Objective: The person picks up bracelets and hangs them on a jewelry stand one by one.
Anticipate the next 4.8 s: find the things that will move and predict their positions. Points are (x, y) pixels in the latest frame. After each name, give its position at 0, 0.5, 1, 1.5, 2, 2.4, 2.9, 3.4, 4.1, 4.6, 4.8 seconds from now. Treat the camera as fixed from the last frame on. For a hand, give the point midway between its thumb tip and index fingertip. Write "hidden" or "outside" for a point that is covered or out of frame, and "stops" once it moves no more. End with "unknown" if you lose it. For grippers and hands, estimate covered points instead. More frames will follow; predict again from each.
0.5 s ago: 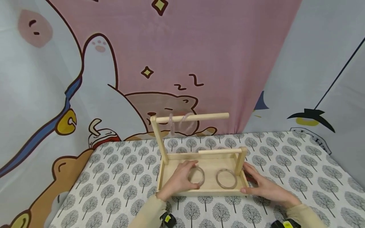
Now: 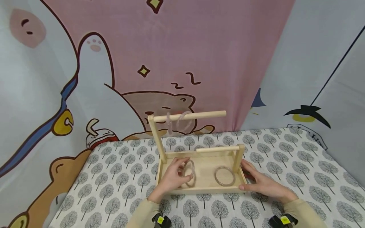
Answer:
translucent pink bangle: (189, 173) (192, 163) (196, 156) (202, 153) (209, 149) (214, 147) (222, 147) (233, 151) stops
left hand: (195, 168) (196, 160) (201, 155) (207, 151) (214, 146) (219, 146) (228, 146) (239, 152) (239, 152) (232, 149) (226, 147)

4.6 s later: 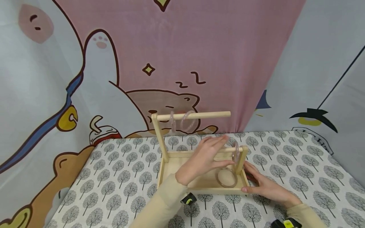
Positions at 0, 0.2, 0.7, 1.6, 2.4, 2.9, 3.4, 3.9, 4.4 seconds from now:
translucent pink bangle: (227, 177) (227, 177) (227, 177) (227, 177) (227, 177) (227, 177) (227, 178) (224, 177) (211, 176)
left hand: (235, 150) (229, 148) (222, 147) (214, 149) (219, 163) (228, 172) (237, 178) (231, 177) (217, 172)

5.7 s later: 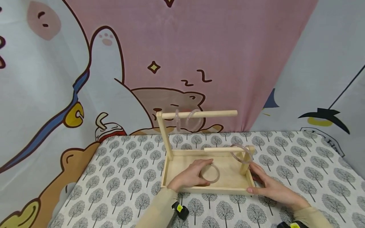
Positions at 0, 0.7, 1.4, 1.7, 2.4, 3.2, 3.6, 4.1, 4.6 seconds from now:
translucent pink bangle: (210, 174) (203, 168) (201, 155) (205, 151) (218, 152) (223, 154) stops
left hand: (216, 172) (210, 165) (205, 152) (210, 150) (223, 151) (227, 153) (221, 152) (212, 156) (190, 159)

